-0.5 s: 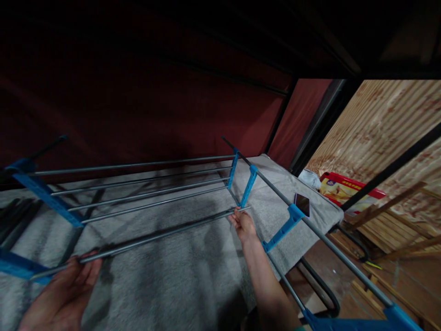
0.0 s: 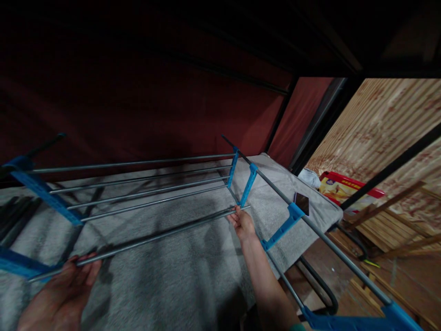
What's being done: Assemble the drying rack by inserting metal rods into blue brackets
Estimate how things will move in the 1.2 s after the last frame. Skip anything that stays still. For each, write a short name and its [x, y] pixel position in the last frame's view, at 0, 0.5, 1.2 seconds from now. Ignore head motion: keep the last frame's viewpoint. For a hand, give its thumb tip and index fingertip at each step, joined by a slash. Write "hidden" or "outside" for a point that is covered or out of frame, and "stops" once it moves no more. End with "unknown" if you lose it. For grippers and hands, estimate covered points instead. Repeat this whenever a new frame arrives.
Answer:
small bunch of gray metal rods: [158, 235] [166, 233] [174, 232]

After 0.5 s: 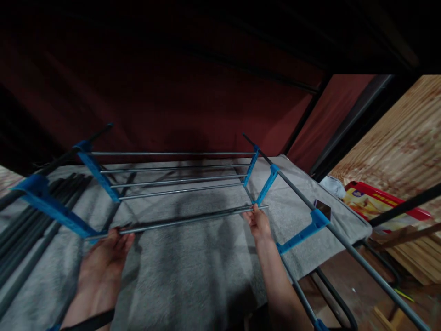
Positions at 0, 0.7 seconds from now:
left hand: [123, 236]/[112, 237] [131, 232]/[128, 230]

